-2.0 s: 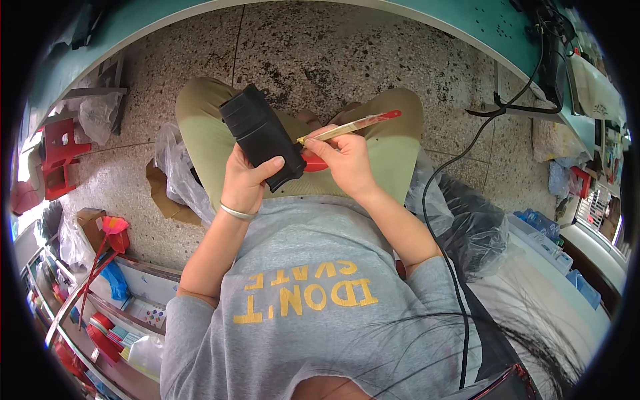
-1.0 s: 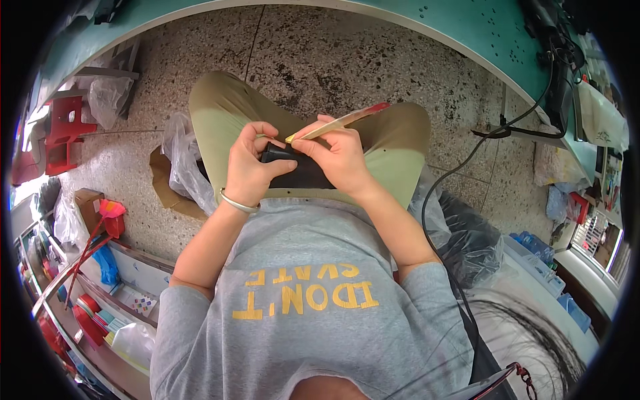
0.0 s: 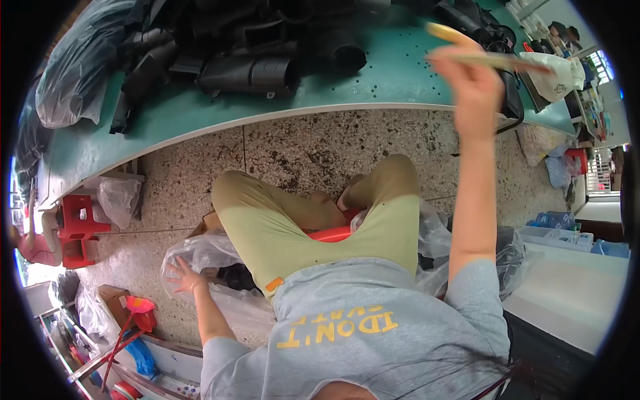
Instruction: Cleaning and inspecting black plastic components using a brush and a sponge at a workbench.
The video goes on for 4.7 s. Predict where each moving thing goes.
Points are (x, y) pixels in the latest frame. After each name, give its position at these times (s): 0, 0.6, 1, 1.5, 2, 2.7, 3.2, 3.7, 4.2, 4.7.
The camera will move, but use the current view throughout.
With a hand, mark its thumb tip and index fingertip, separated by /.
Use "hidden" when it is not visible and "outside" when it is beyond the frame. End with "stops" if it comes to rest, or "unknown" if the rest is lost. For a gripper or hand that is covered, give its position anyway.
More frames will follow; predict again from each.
thin blade tool with red end: (492, 61) (451, 135) (394, 186) (358, 183) (379, 171) (339, 193) (356, 185) (374, 178) (353, 219) (360, 201)
black plastic duct piece: hidden (394, 84) (300, 222) (306, 241) (306, 241) (307, 247) (306, 246) (325, 257) (291, 230) (294, 224)
left hand: (201, 276)/(178, 257) (298, 200)/(288, 158) (285, 209)/(291, 200) (297, 223)/(299, 217) (293, 216)/(296, 223) (328, 232)/(315, 233) (327, 234)/(313, 236) (323, 243)/(316, 235) (309, 248)/(294, 224) (315, 240)/(293, 217)
right hand: (444, 63)/(441, 54) (411, 123)/(409, 121) (354, 192)/(351, 185) (321, 207)/(319, 202) (344, 171)/(344, 168) (328, 213)/(327, 211) (331, 219)/(328, 217) (352, 179)/(353, 179) (327, 234)/(326, 231) (329, 222)/(327, 223)

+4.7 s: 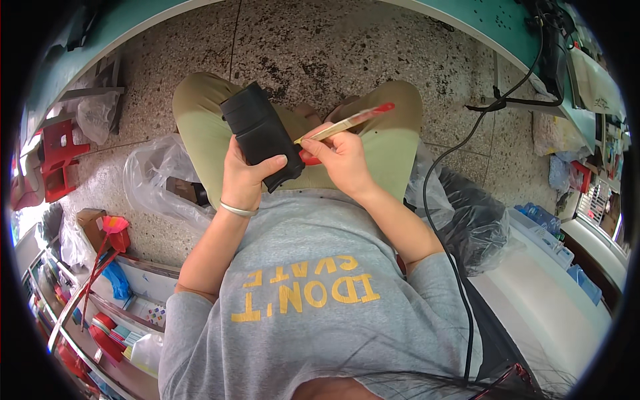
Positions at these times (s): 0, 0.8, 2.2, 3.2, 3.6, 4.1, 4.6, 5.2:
thin blade tool with red end: (349, 122) (328, 121) (324, 118) (364, 160) (352, 124) (359, 139) (346, 112) (444, 83)
black plastic duct piece: (262, 136) (293, 169) (294, 177) (265, 171) (260, 168) (262, 170) (262, 166) (257, 173)
left hand: (284, 159)/(263, 127) (282, 158)/(254, 131) (283, 169)/(264, 147) (298, 167)/(283, 161) (296, 168)/(281, 163) (295, 167)/(281, 161) (296, 169)/(284, 161) (279, 161)/(266, 143)
right hand: (306, 140)/(304, 141) (288, 143)/(287, 139) (308, 128)/(309, 128) (308, 153)/(308, 149) (308, 152)/(305, 151) (314, 146)/(315, 142) (306, 151)/(302, 148) (377, 88)/(373, 86)

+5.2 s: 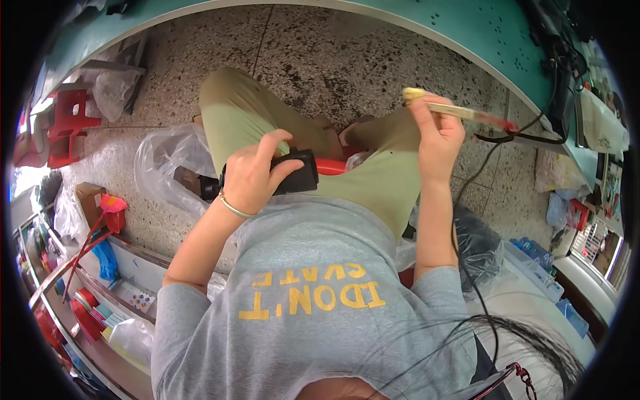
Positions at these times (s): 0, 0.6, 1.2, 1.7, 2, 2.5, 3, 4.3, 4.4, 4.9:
thin blade tool with red end: (464, 114) (345, 145) (341, 140) (338, 143) (361, 130) (356, 132) (381, 144) (377, 135) (374, 134) (408, 140)
black plastic duct piece: (278, 174) (294, 178) (299, 194) (296, 198) (305, 182) (305, 186) (290, 176) (287, 172) (288, 170) (296, 176)
left hand: (300, 165)/(291, 146) (280, 133)/(284, 129) (303, 170)/(301, 163) (297, 167)/(298, 163) (272, 106)/(269, 109) (312, 168)/(311, 158) (316, 178)/(314, 166) (312, 173)/(313, 163) (312, 173)/(313, 163) (314, 167)/(311, 158)
right hand: (403, 110)/(399, 108) (314, 180)/(317, 178) (312, 187)/(315, 182) (311, 191)/(313, 185) (324, 175)/(326, 173) (326, 171)/(327, 168) (338, 167)/(335, 161) (330, 159)/(328, 156) (330, 158)/(328, 156) (355, 146)/(356, 143)

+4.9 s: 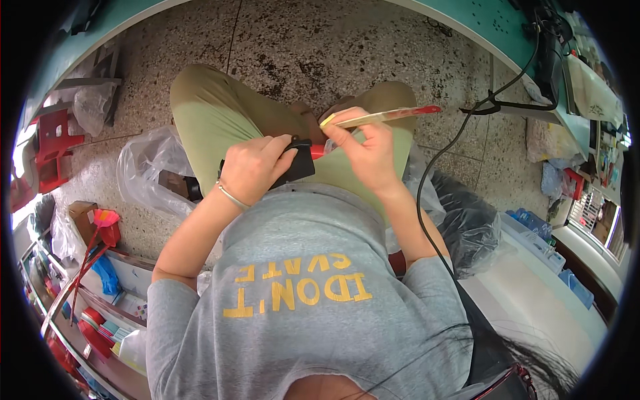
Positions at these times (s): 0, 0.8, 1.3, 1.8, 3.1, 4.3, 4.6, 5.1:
thin blade tool with red end: (385, 116) (392, 127) (347, 118) (362, 125) outside (346, 115) (352, 106) (365, 94)
black plastic duct piece: (272, 165) (269, 160) (266, 163) (268, 163) (183, 182) (178, 185) stops
black plastic duct piece: hidden hidden hidden hidden outside (263, 156) (267, 155) (262, 153)
left hand: (290, 154)/(285, 145) (291, 150)/(285, 147) (294, 151)/(288, 146) (297, 148)/(291, 144) (178, 175)/(170, 175) (262, 133)/(265, 124) (267, 134)/(270, 125) (243, 118)/(264, 123)
right hand: (329, 128)/(330, 125) (337, 116)/(338, 116) (304, 132)/(307, 128) (305, 134)/(308, 130) outside (296, 120)/(297, 112) (300, 116)/(297, 112) (332, 82)/(333, 78)

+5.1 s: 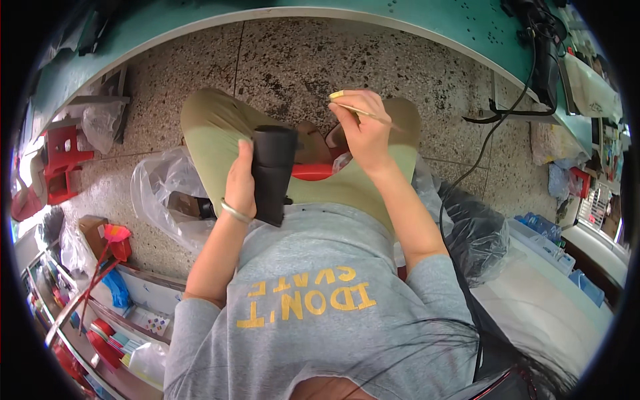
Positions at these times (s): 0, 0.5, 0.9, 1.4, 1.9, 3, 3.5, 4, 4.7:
thin blade tool with red end: (368, 115) (344, 116) (322, 124) (350, 123) (380, 114) (391, 113) (344, 150) (355, 139) (402, 131)
black plastic duct piece: (272, 174) (272, 177) (276, 181) (272, 182) (300, 199) (288, 207) (265, 156) (269, 154) (285, 166)
left hand: (253, 141)/(273, 145) (302, 162)/(287, 158) (307, 173)/(291, 172) (304, 174)/(288, 172) (308, 178)/(296, 174) (299, 194)/(293, 181) (282, 183)/(273, 151) (288, 180)/(276, 150) (281, 169)/(259, 135)
right hand: (336, 104)/(337, 101) (304, 147)/(304, 143) (308, 143)/(314, 143) (311, 156)/(307, 154) (349, 108)/(349, 106) (355, 109)/(356, 106) (304, 165)/(303, 161) (309, 155)/(305, 151) (339, 125)/(341, 117)

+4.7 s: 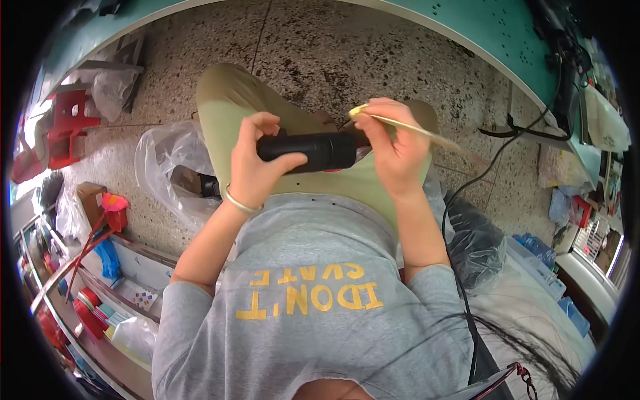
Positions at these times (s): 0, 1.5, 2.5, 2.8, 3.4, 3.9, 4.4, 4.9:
thin blade tool with red end: (424, 133) (336, 126) (513, 38) outside (442, 110) (370, 116) (386, 100) (371, 122)
black plastic duct piece: (307, 152) (287, 172) (199, 185) stops
black plastic duct piece: hidden hidden outside outside (288, 145) (284, 160) stops
left hand: (295, 155)/(277, 118) (284, 163)/(267, 137) (195, 180)/(180, 169) (195, 116)/(192, 111) (282, 129)/(292, 117) (283, 140)/(285, 130) (281, 128)/(288, 127) (278, 131)/(281, 124)
right hand: (361, 118)/(365, 110) (290, 146)/(290, 144) (456, 12)/(454, 6) outside (386, 96)/(383, 87) (319, 123)/(316, 118) (353, 94)/(353, 97) (319, 126)/(320, 121)

